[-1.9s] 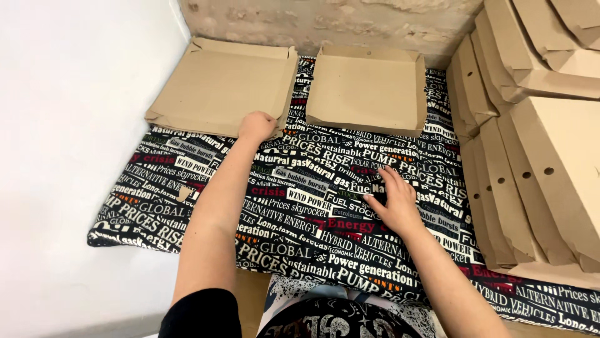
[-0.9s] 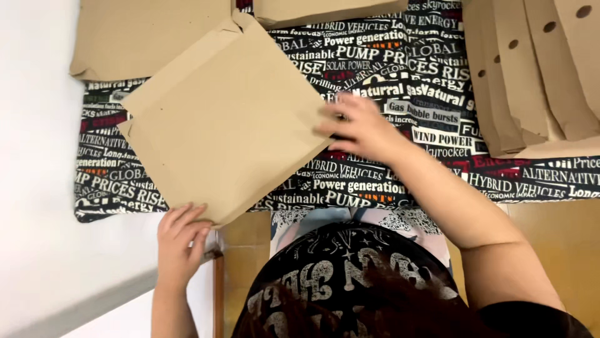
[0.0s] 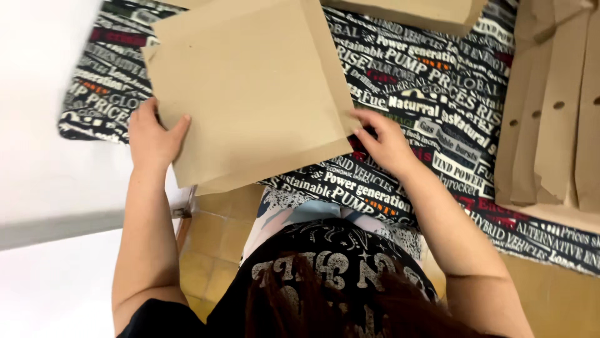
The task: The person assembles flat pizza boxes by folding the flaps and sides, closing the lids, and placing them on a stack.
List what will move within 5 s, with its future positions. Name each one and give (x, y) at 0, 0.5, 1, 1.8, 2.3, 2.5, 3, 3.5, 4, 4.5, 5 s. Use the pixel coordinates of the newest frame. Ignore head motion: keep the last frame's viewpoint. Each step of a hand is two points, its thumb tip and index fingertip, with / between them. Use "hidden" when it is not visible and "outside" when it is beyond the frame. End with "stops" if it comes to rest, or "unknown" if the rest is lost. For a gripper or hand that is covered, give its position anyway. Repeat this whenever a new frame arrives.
cardboard pizza box base: (249, 92) (307, 127) (314, 131) (308, 132) (322, 127) (319, 123) (324, 108) (378, 114) (378, 109) (362, 101) (363, 103)
cardboard pizza box lid with hole: (412, 11) (412, 11) (412, 11) (412, 11) (412, 11) (412, 11) (412, 11) (412, 11) (412, 11) outside outside
left hand: (188, 113)/(163, 99) (228, 129)/(213, 92) (258, 23)/(247, 14) (263, 28)/(261, 22) (248, 85)/(244, 66) (244, 156)/(247, 123) (251, 189)/(253, 164) (308, 169)/(312, 144) (308, 159)/(304, 161) (299, 94)/(301, 71) outside
right hand: (354, 134)/(349, 113) (403, 194)/(404, 170) (400, 45)/(411, 33) (395, 48)/(396, 33) (387, 75)/(390, 55) (384, 115)/(386, 90) (383, 177)/(388, 157) (445, 149)/(452, 135) (490, 8)/(484, 14) (479, 3)/(474, 11) outside/(472, 2)

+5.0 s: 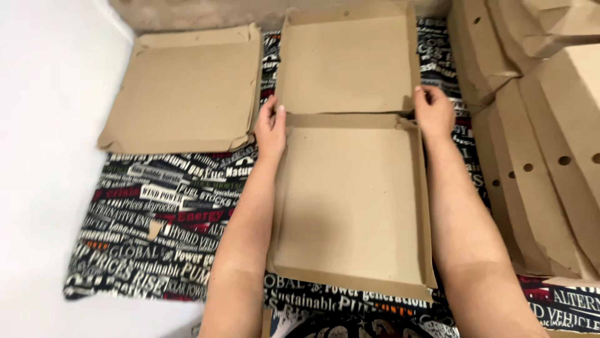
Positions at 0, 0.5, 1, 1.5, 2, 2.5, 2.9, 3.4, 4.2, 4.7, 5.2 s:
cardboard pizza box base: (350, 202) (350, 202) (350, 202) (350, 202) (350, 202) (342, 253) (343, 266) hidden hidden hidden hidden
cardboard pizza box lid with hole: (348, 61) (352, 54) (351, 60) (359, 65) (362, 62) (346, 158) (354, 170) (343, 205) (331, 197) stops
left hand: (280, 108)/(274, 99) (282, 105)/(283, 103) (279, 103)/(273, 88) (284, 98)/(275, 90) (289, 97)/(280, 89) (301, 115)/(301, 102) (298, 107)/(301, 93) (281, 149)/(282, 130) (252, 255)/(252, 221) (253, 287)/(258, 239) (264, 269)/(259, 240)
right hand: (418, 86)/(421, 87) (423, 92)/(420, 93) (430, 93)/(448, 68) (430, 111)/(442, 91) (430, 110)/(443, 90) (435, 126)/(444, 116) (422, 132)/(434, 114) (417, 172)/(427, 148) (432, 314)/(433, 260) (432, 302)/(444, 241) (419, 291)/(437, 245)

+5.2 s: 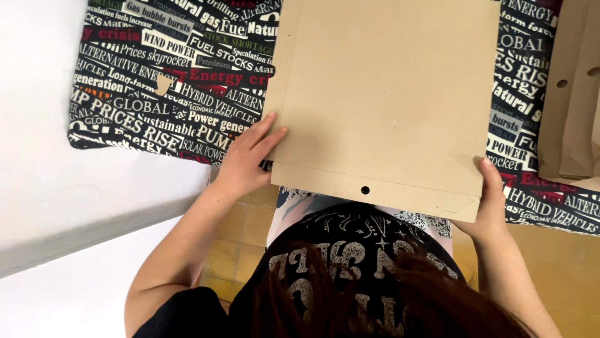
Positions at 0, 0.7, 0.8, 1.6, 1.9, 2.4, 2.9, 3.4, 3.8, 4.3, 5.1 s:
cardboard pizza box lid with hole: (384, 92) (384, 95) (381, 91) (382, 83) (391, 84) (374, 91) (386, 93) (425, 64) outside outside outside
left hand: (283, 163)/(284, 130) (290, 166)/(274, 124) (294, 178)/(276, 125) (297, 168)/(277, 126) (293, 148)/(273, 104) (283, 110)/(274, 92) (278, 120)/(275, 99) (293, 96)/(290, 61) outside (496, 76)/(515, 40) (396, 87)/(402, 73)
right hand: (438, 205)/(481, 162) (436, 197)/(466, 162) (432, 197)/(460, 163) (423, 193)/(455, 160) (423, 202)/(457, 141) (404, 185)/(443, 139) (449, 197)/(498, 154) (435, 239)/(505, 213) outside outside outside

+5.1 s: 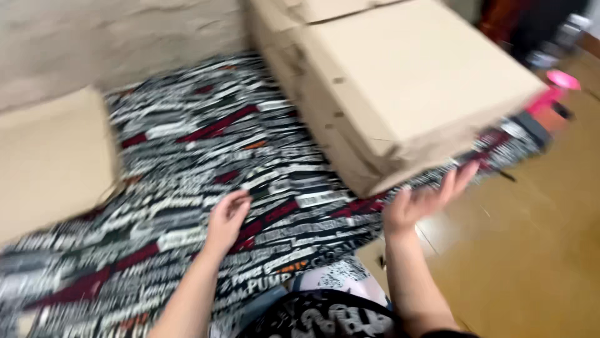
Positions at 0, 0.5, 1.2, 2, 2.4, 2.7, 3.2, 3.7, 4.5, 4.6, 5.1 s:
cardboard pizza box lid with hole: (52, 164) outside outside (191, 220) (187, 249) (189, 243) (207, 230) (181, 242) (171, 248) (167, 248) (170, 242)
left hand: (242, 202)/(242, 191) (114, 187)/(86, 193) (108, 174)/(98, 187) (197, 308)/(201, 297) outside outside/(170, 332) (141, 307)/(140, 289) (122, 216)/(121, 206) outside outside (183, 332)/(188, 329)
right hand: (400, 188)/(445, 166) (319, 224)/(320, 207) (319, 224)/(318, 207) (292, 257)/(303, 214) (260, 286)/(250, 273) (260, 280)/(250, 263) (303, 230)/(291, 225) outside/(206, 330) (217, 332)/(205, 317) (206, 321)/(207, 316) (197, 323)/(199, 318)

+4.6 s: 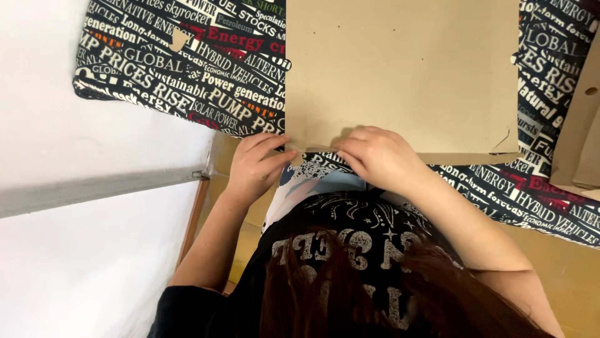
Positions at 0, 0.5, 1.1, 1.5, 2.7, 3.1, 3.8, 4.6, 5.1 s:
cardboard pizza box lid with hole: (401, 61) (410, 56) (402, 57) (395, 43) (403, 26) (432, 40) (426, 65) (438, 55) (436, 48)
left hand: (292, 158)/(297, 153) (312, 149)/(316, 149) (293, 140)/(297, 142) (242, 54)/(255, 54) (335, 137)/(333, 133) (340, 144)/(333, 141) (312, 140)/(319, 139) (330, 153)/(349, 142) (339, 145)/(344, 141)
right hand: (336, 156)/(334, 152) (330, 152)/(329, 148) (489, 110)/(519, 81) (461, 141)/(452, 114) (364, 132)/(367, 125) (352, 147)/(356, 144) (502, 134)/(547, 104) (368, 176)/(369, 144) (363, 147)/(365, 142)

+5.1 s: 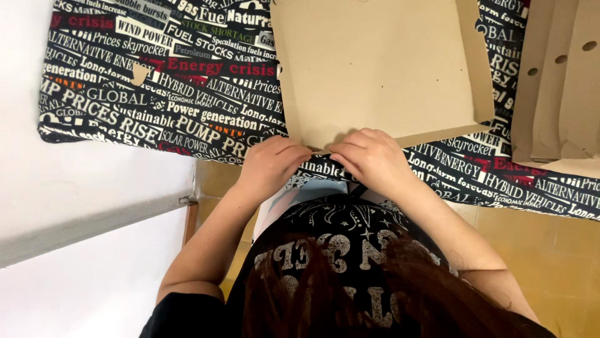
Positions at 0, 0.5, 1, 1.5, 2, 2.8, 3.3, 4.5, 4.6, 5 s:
cardboard pizza box lid with hole: (380, 56) (383, 52) (381, 56) outside outside outside stops
cardboard pizza box base: outside outside outside outside outside outside outside (113, 74) (120, 72) (118, 73)
left hand: (308, 157)/(312, 152) (311, 155)/(313, 154) (309, 155)/(313, 140) (293, 152)/(296, 144) (287, 132)/(295, 131) outside outside (213, 179)/(210, 178) (218, 176)/(217, 176) (221, 172)/(218, 166)
right hand: (329, 156)/(331, 151) (328, 149)/(329, 144) (326, 153)/(325, 150) (352, 13)/(338, 6) outside (341, 80)/(346, 44) (343, 85)/(348, 44) (234, 164)/(236, 156) (231, 167)/(233, 159) (244, 170)/(243, 169)

